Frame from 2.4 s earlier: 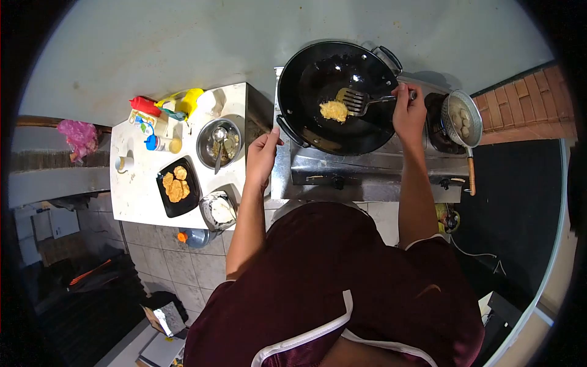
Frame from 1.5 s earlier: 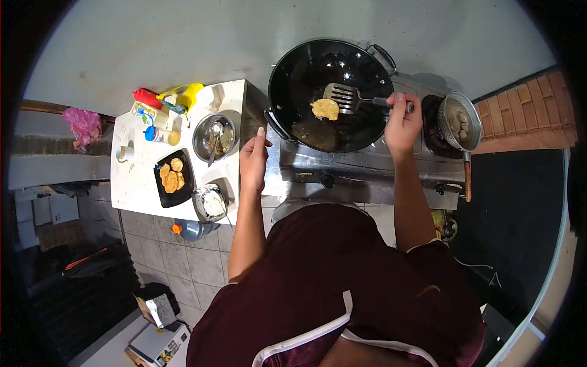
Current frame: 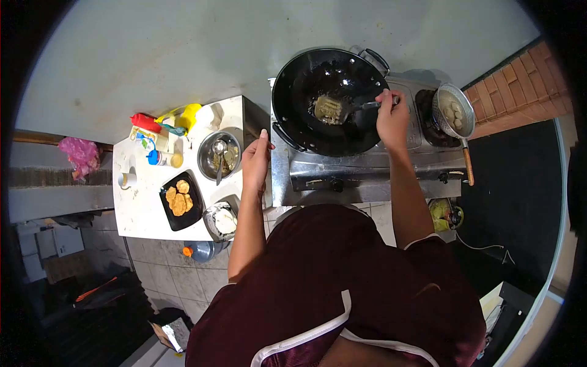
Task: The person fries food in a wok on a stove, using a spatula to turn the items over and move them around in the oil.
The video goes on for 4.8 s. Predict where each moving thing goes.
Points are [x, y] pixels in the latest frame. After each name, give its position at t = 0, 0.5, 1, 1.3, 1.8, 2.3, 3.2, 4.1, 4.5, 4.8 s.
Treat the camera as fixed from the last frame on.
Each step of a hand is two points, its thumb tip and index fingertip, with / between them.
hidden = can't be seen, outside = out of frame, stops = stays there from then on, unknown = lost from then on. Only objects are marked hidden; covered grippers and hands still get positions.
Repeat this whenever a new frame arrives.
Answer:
left hand: [263, 131]/[273, 150] [276, 132]/[277, 151] [278, 133]/[277, 152] stops
right hand: [387, 92]/[385, 95] [390, 89]/[389, 92] [393, 85]/[392, 89] [391, 84]/[390, 88] [391, 88]/[388, 90] [393, 88]/[390, 92] [390, 85]/[389, 88] [391, 82]/[390, 85] stops

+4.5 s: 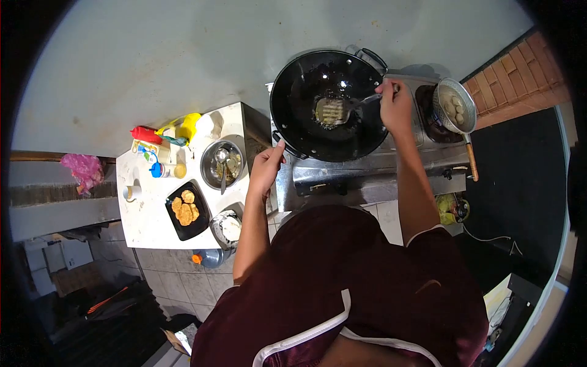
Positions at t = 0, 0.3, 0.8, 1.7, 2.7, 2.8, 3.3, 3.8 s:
golden fritter: [331, 112] [330, 119] [330, 112] [334, 115] [319, 117] [322, 117] [325, 114] [323, 112]
right hand: [389, 80]/[388, 84] [387, 80]/[386, 84] [388, 79]/[386, 83] [377, 80]/[381, 81] [388, 90]/[387, 90] [390, 90]/[388, 92] [378, 91]/[380, 90] [372, 92]/[375, 91]

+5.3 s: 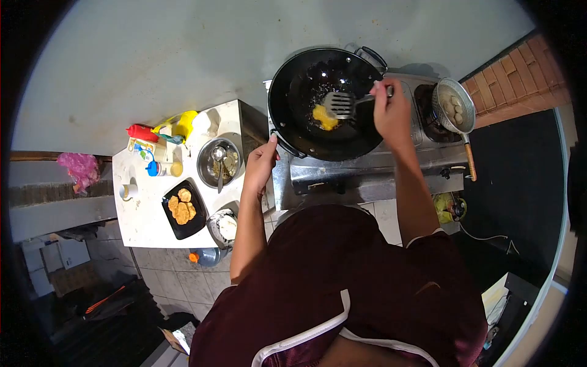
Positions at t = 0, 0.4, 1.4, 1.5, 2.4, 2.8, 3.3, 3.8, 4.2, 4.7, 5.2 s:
slotted metal spatula: [355, 102] [365, 100] [357, 94] [360, 103] [358, 104] [369, 98] [373, 92] [369, 100] [379, 95] [370, 96] [355, 100]
golden fritter: [325, 117] [335, 114] [326, 105] [329, 117] [327, 118] [339, 111] [337, 104] [333, 112] [331, 108] [331, 108] [319, 111]
right hand: [379, 85]/[380, 85] [384, 83]/[387, 84] [377, 82]/[379, 82] [382, 83]/[385, 84] [378, 82]/[380, 82] [384, 80]/[386, 81] [400, 81]/[402, 82] [395, 85]/[396, 87] [404, 83]/[406, 85] [382, 85]/[384, 81] [384, 88]/[384, 85]

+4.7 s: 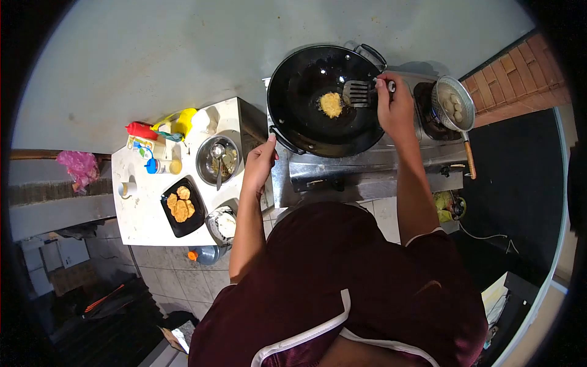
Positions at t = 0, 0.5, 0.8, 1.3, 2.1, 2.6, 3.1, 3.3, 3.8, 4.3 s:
slotted metal spatula: [369, 93] [354, 96] [350, 96] [356, 100] [350, 100] [362, 103] [367, 101] [372, 91] [354, 99] [351, 101]
golden fritter: [331, 105] [317, 107] [315, 113] [327, 102] [322, 101] [332, 102] [320, 102] [322, 105] [321, 110] [322, 120]
right hand: [381, 81]/[383, 78] [383, 84]/[382, 81] [382, 86]/[381, 84] [386, 85]/[386, 87] [383, 83]/[383, 83] [390, 82]/[389, 84] [399, 81]/[397, 83] [393, 78]/[395, 79] [383, 84]/[383, 84] [386, 91]/[385, 91]

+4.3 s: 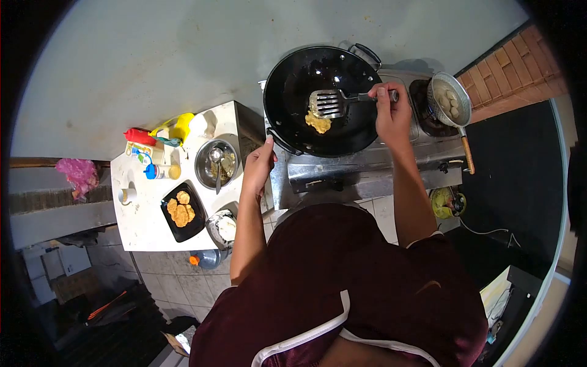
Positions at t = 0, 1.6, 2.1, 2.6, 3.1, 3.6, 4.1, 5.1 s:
slotted metal spatula: [347, 100] [356, 104] [350, 105] [365, 91] [356, 96] [345, 102] [348, 101] [351, 102]
golden fritter: [318, 120] [323, 109] [319, 109] [327, 110] [324, 109] [314, 119] [320, 115] [331, 104]
right hand: [381, 89]/[380, 89] [386, 83]/[386, 86] [383, 84]/[382, 85] [386, 79]/[388, 78] [387, 87]/[385, 87] [379, 100]/[378, 98] [378, 96]/[378, 94] [390, 84]/[389, 86]

